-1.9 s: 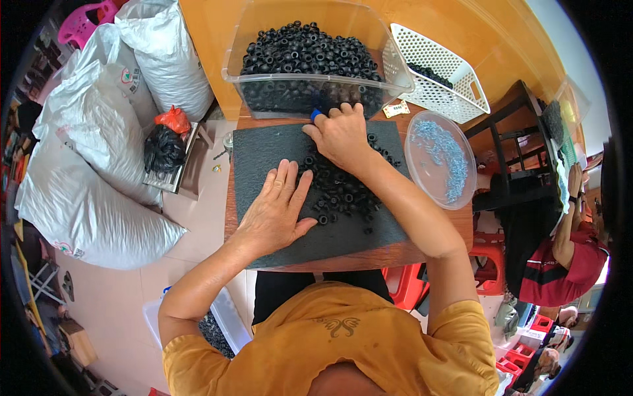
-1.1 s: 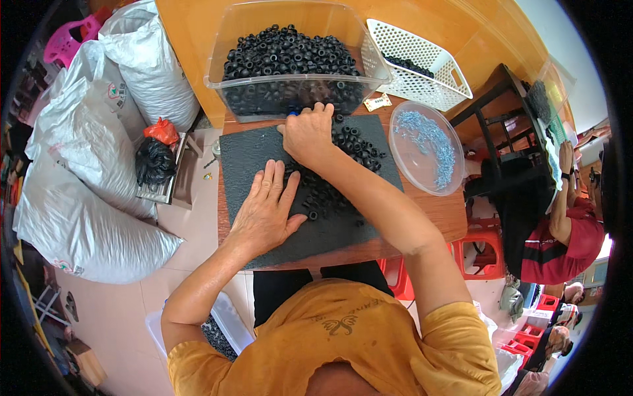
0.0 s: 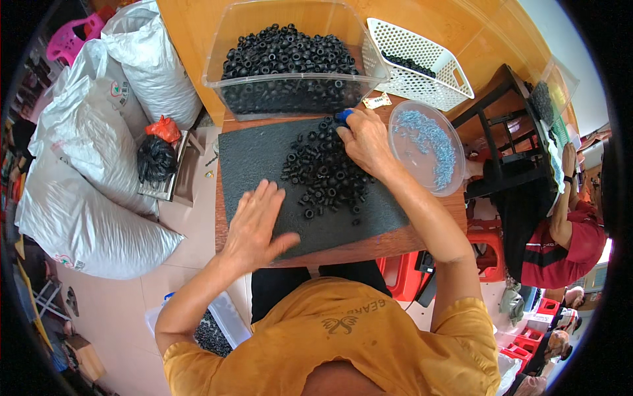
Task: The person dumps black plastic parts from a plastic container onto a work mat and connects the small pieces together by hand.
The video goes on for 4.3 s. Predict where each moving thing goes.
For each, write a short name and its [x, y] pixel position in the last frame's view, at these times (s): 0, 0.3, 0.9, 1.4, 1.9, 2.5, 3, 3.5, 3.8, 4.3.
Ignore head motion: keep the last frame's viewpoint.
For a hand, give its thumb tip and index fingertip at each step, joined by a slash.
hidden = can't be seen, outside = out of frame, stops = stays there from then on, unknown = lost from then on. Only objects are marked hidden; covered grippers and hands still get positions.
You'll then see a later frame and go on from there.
left hand: [293, 242]/[281, 192] [286, 274]/[282, 220] [279, 255]/[277, 206] [274, 245]/[268, 199] [262, 231]/[254, 190] [363, 324]/[372, 294] unknown
right hand: [341, 130]/[349, 130] [333, 125]/[340, 124] [340, 123]/[350, 124] [381, 154]/[385, 154] [361, 275]/[372, 276] [344, 296]/[349, 291] [346, 286]/[346, 281] [351, 277]/[351, 277] [350, 274]/[351, 276] [348, 281]/[350, 283]

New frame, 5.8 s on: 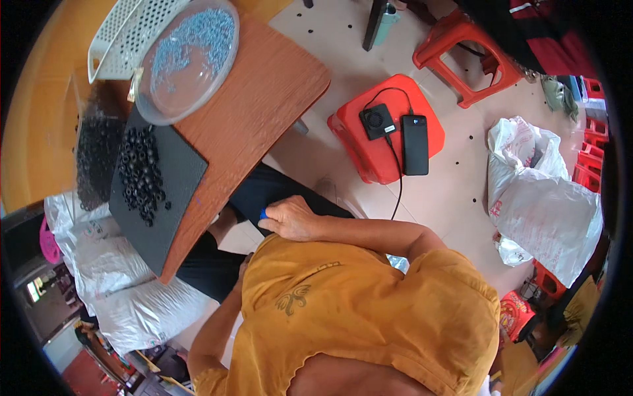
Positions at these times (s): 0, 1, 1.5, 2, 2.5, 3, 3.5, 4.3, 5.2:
left hand: [260, 265]/[263, 264] [269, 265]/[267, 256] [284, 252]/[282, 245] [272, 259]/[274, 245] [270, 253]/[271, 241] [273, 237]/[272, 231] [200, 260]/[194, 252] [175, 186]/[169, 191] [145, 222]/[144, 210]
right hand: [261, 226]/[277, 222] [264, 222]/[281, 219] [267, 217]/[287, 218] [269, 214]/[283, 216] [263, 216]/[284, 216] [272, 214]/[289, 217] [205, 217]/[196, 211] [188, 185]/[184, 183] [154, 212]/[144, 206]

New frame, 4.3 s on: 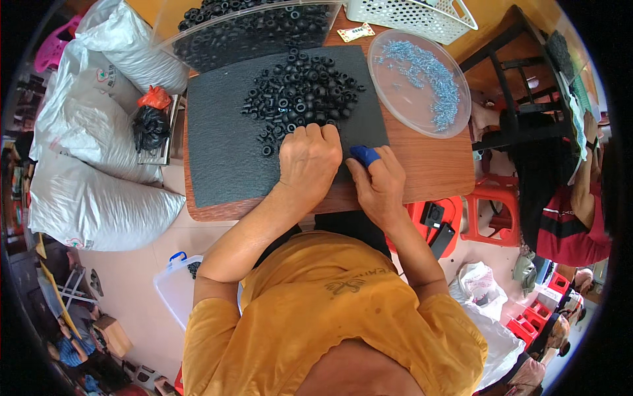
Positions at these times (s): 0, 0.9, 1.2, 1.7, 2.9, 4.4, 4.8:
round black plastic housing: hidden [305, 151] [307, 154] [297, 166] hidden [268, 155] [267, 155]
left hand: [326, 147]/[324, 147] [300, 154]/[303, 140] [305, 159]/[302, 134] [306, 173]/[297, 154] unknown
right hand: [352, 162]/[361, 161] [319, 156]/[324, 143] [318, 160]/[324, 147] [308, 163]/[306, 155] [288, 109]/[287, 107] [362, 135]/[371, 133] [349, 139]/[354, 132]

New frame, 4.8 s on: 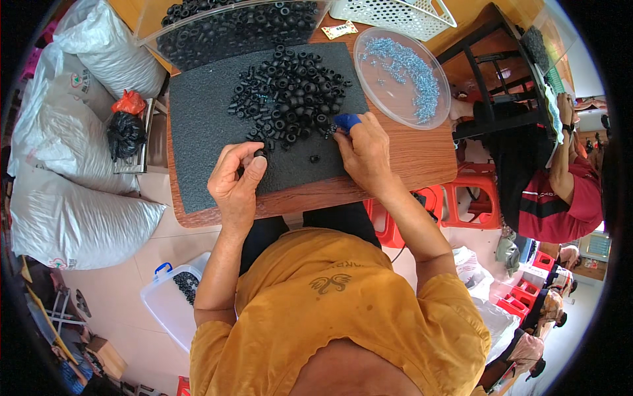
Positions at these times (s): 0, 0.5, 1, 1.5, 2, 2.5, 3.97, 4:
round black plastic housing: [259, 153] [262, 155] [262, 155] [262, 156] [263, 154] [254, 151] [289, 165] [289, 165]
small black plastic insert: hidden hidden hidden hidden hidden [277, 101] [292, 163] [292, 163]
right hand: [338, 135]/[344, 127] [335, 135]/[344, 133] [343, 133]/[346, 123] [311, 117]/[311, 108] [276, 100]/[271, 97] [284, 111]/[284, 96] [302, 161]/[303, 141] [302, 162]/[302, 139]

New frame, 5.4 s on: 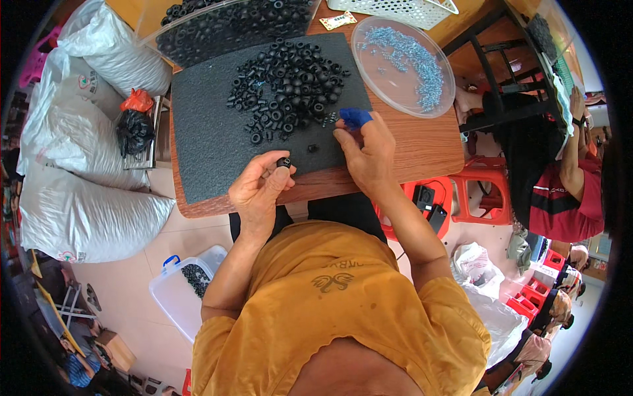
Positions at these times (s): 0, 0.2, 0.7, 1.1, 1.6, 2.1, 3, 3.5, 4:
black plastic cap: [312, 148] [312, 148] [311, 147] [310, 145] [308, 144] [305, 142] [316, 146] [326, 142] [326, 144]
round black plastic housing: [284, 162] [283, 162] [285, 161] [288, 144] [286, 146] [297, 147] [311, 152] [320, 150] [321, 151]
left hand: [285, 168]/[283, 153] [285, 168]/[282, 153] [286, 166]/[284, 152] [282, 146]/[289, 135] [288, 151]/[287, 136] [298, 154]/[299, 136] [312, 158]/[315, 144] [322, 157]/[323, 143] [323, 157]/[325, 145]
right hand: [342, 133]/[348, 124] [325, 152]/[330, 138] [315, 153]/[311, 138] [300, 158]/[303, 143] [299, 160]/[308, 147] [316, 143]/[316, 134] [324, 149]/[324, 137] [333, 148]/[337, 135] [334, 151]/[337, 138]

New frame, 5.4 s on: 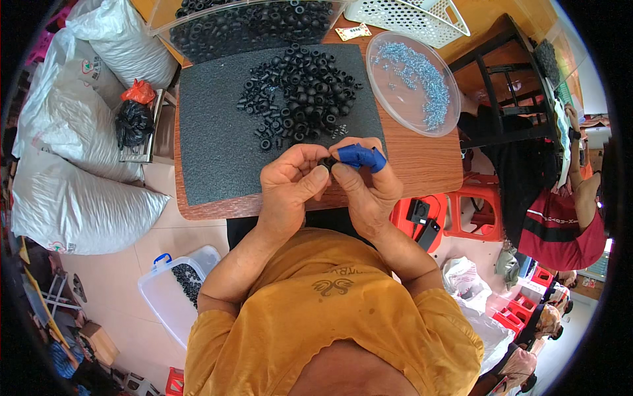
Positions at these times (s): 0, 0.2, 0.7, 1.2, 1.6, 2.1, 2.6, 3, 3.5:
black plastic cap: [331, 161] [330, 162] [329, 162] [328, 159] [321, 154] [319, 156] [321, 161] [321, 167] hidden
left hand: [325, 166]/[329, 153] [323, 166]/[327, 153] [323, 169]/[328, 153] [322, 160]/[327, 152] [313, 155]/[319, 153] [312, 154]/[317, 150] [311, 159]/[324, 164] [313, 165]/[323, 170] [325, 170]/[332, 169]
right hand: [336, 168]/[341, 156] [334, 169]/[339, 156] [335, 169]/[338, 154] [334, 166]/[336, 152] [326, 176]/[333, 146] [321, 169]/[335, 162] [322, 171]/[340, 166] [324, 178]/[344, 173] [334, 181]/[353, 177]

